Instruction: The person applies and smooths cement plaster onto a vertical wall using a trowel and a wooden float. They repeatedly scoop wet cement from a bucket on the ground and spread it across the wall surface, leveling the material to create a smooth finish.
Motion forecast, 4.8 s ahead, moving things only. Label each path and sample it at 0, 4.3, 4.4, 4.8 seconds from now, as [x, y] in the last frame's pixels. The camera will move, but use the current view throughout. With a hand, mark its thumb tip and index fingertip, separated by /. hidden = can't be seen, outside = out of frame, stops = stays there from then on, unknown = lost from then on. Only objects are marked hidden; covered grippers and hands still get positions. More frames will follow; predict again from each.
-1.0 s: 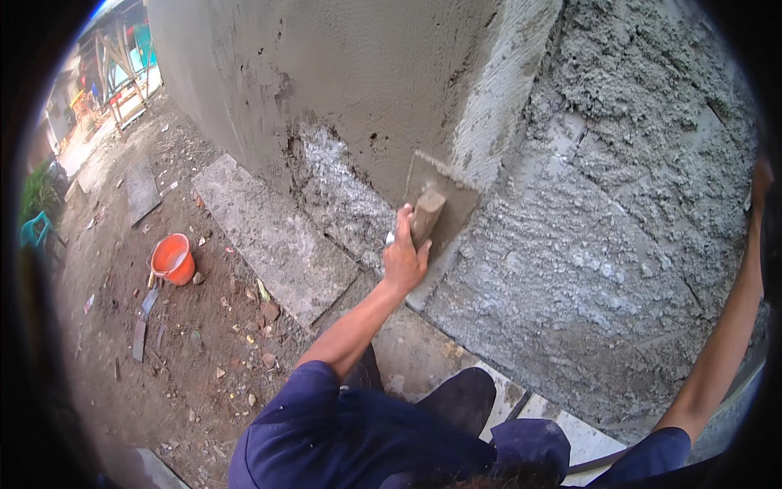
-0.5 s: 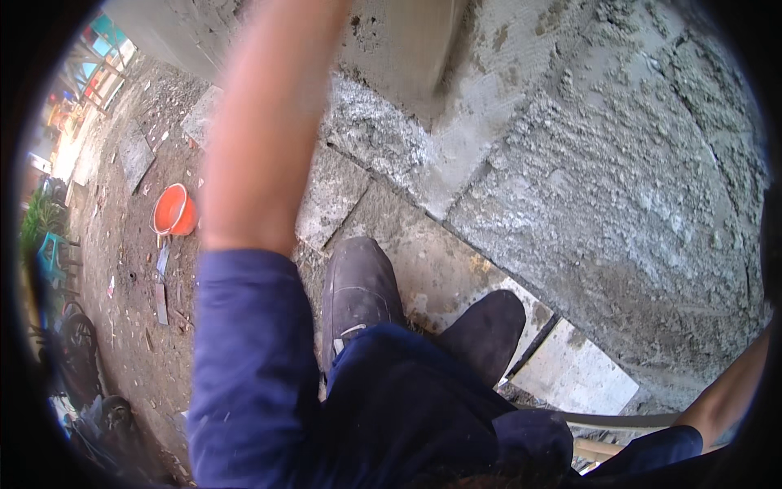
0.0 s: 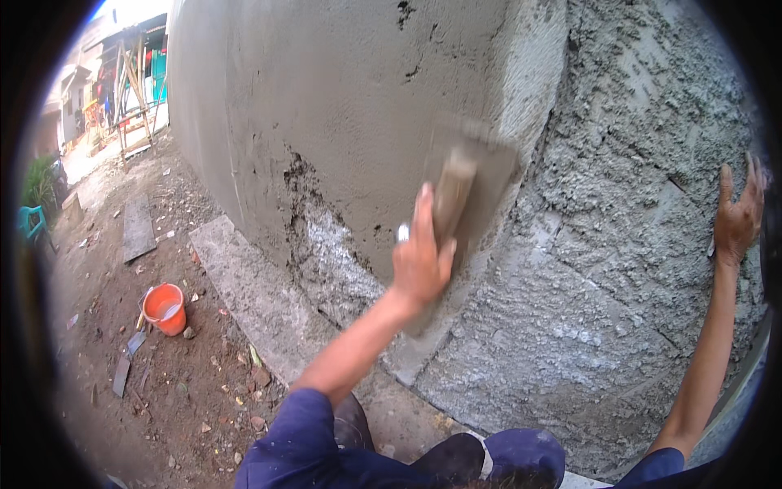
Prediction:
wooden plastering float: [452, 220] [418, 242] [406, 299] [496, 110]
left hand: [453, 245]/[425, 195] [423, 260]/[390, 225] [419, 311]/[387, 282] [505, 66]/[467, 23]

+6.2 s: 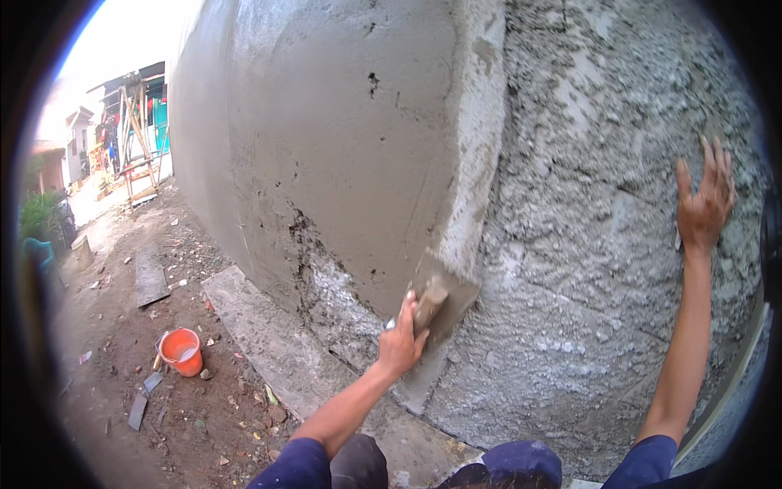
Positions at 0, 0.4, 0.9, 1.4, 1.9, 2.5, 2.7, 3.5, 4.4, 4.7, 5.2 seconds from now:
wooden plastering float: [434, 312] [287, 398] hidden [108, 448] hidden hidden [65, 395] [115, 312] [198, 371] [168, 326] [181, 296]
orange plastic bucket: [181, 351] [181, 351] [181, 351] [181, 351] [181, 351] [183, 352] [178, 337] [232, 407] [300, 472] stops
left hand: [425, 333]/[410, 299] [274, 431]/[269, 399] unknown
right hand: [688, 163]/[706, 138] [687, 198]/[705, 165] outside outside [186, 379]/[197, 383] [161, 373]/[172, 369] [158, 342]/[165, 348] [223, 408]/[222, 420] outside [304, 485]/[308, 482] [489, 45]/[486, 64]

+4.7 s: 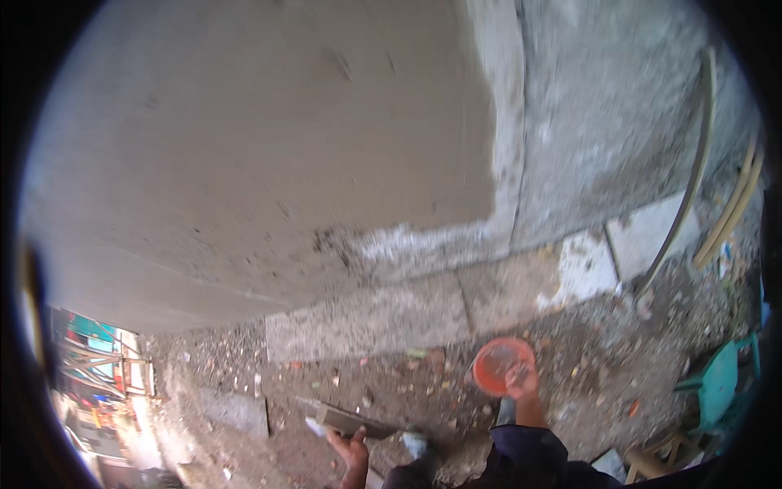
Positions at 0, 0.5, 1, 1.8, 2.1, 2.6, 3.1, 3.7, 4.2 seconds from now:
wooden plastering float: [347, 422] [358, 400] [444, 362] hidden hidden hidden hidden hidden hidden
left hand: [361, 437]/[332, 426] [365, 414]/[323, 405] [440, 367]/[394, 356] unknown
right hand: [518, 365]/[517, 361] outside [510, 409]/[520, 374] unknown

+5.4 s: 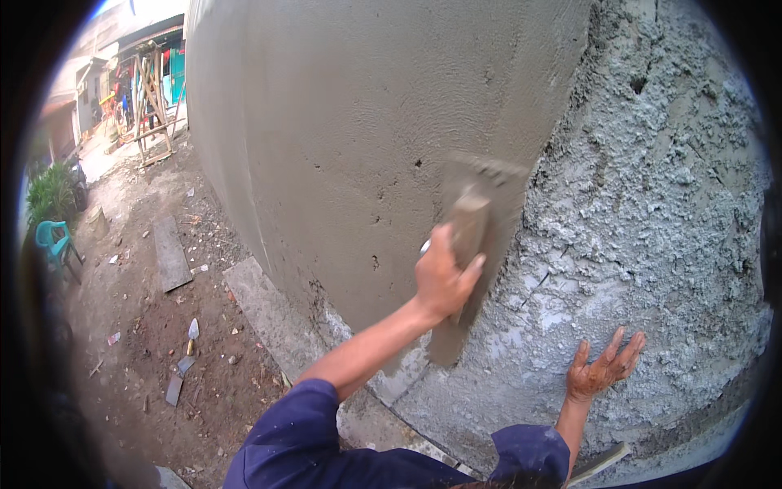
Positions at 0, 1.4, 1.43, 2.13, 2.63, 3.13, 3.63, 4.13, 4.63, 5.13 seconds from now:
wooden plastering float: [470, 244] [429, 286] [432, 297] [231, 397] [198, 404] [194, 398] [190, 402] [193, 395] [234, 344] [312, 354]
pointed metal trowel with wooden handle: [193, 335] [193, 335] [193, 335] [193, 335] [193, 335] [193, 335] [191, 340] [202, 354] [298, 399] [362, 295]
left hand: [476, 247]/[447, 210] [431, 309]/[417, 282] [428, 323]/[416, 297] [235, 395]/[223, 389] [197, 403]/[192, 409] [197, 395]/[193, 398] [196, 398]/[194, 400] [197, 393]/[192, 397] [225, 327]/[223, 324] [315, 354]/[311, 333]
right hand: [589, 342]/[623, 327] [583, 337]/[615, 322] [583, 336]/[614, 321] [316, 425]/[322, 424] [193, 361]/[194, 354] [203, 360]/[203, 354] [190, 365]/[191, 358] [213, 372]/[215, 363] [336, 408]/[336, 395] [403, 327]/[413, 312]

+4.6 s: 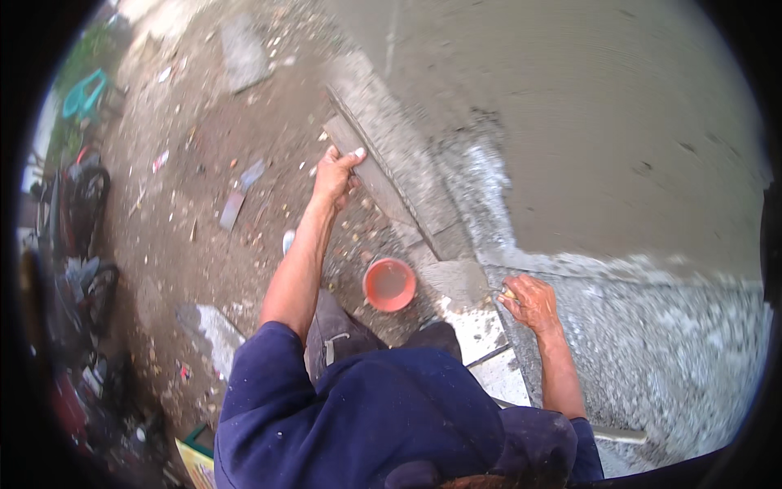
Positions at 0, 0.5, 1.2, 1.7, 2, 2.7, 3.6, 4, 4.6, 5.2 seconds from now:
wooden plastering float: [373, 177] [513, 230] [305, 214] [334, 230] [332, 234] [404, 205] [563, 229] [537, 183] [574, 213] [496, 236]
pointed metal trowel with wooden handle: [470, 284] [658, 230] hidden [691, 195] [693, 170] [664, 294] [639, 271] [578, 339] [646, 277] [738, 267]
left hand: [363, 151]/[358, 145] [519, 234]/[516, 200] [296, 210]/[278, 198] [326, 226]/[306, 211] [334, 234]/[313, 216] [382, 185]/[365, 165] [576, 206]/[563, 172] [557, 135]/[528, 109] [550, 242]/[568, 198] [479, 259]/[486, 223]
right hand: [501, 297]/[508, 282] [664, 280]/[679, 274] unknown

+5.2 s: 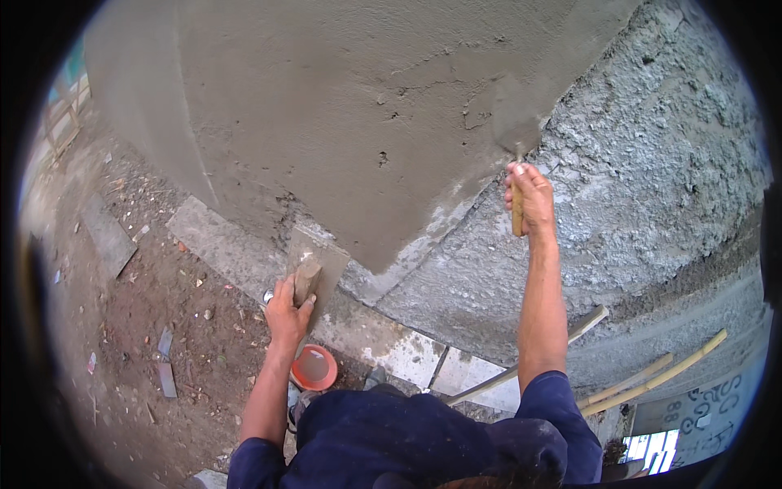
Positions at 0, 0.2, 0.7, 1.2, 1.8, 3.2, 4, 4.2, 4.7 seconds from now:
wooden plastering float: [309, 279] [301, 287] [315, 268] [335, 267] [333, 305] [288, 302] [310, 323] [294, 315] [333, 328]
pointed metal trowel with wooden handle: [517, 141] [537, 128] [453, 242] [424, 269] [424, 167] [400, 265] [451, 177] [426, 269] [334, 215]
left hand: [310, 300]/[296, 275] [305, 305]/[289, 281] [316, 283]/[298, 257] [336, 282]/[327, 252] [328, 324]/[322, 295] [301, 305]/[310, 282] [299, 337]/[303, 317] [294, 328]/[300, 312] [322, 356]/[333, 343]
right hand: [515, 166]/[507, 168] [534, 157]/[522, 158] [466, 275]/[473, 271] [444, 297]/[452, 288] [433, 206]/[441, 199] [430, 278]/[432, 264] [442, 210]/[439, 213] [422, 280]/[421, 275] [351, 235]/[359, 230]

